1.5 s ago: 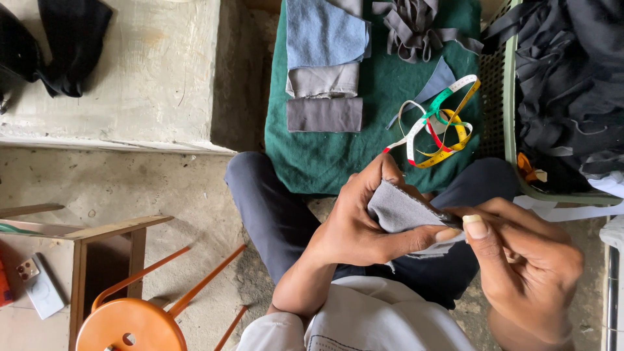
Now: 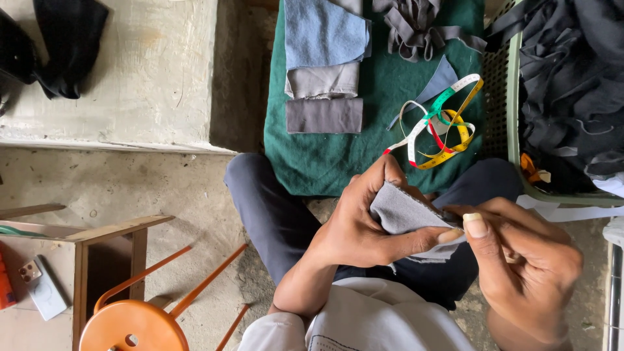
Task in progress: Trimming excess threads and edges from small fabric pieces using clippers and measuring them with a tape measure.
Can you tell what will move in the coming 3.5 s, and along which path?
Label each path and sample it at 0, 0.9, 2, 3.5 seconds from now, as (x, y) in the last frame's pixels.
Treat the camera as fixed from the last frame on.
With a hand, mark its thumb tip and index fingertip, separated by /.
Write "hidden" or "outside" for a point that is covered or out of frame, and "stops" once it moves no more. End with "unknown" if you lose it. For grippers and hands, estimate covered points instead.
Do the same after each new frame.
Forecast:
metal thread clippers: (454, 219) (452, 222) (490, 227) (488, 233)
right hand: (472, 214)/(455, 229) (467, 219)/(446, 228) (509, 230)/(473, 213) (461, 232)/(459, 231)

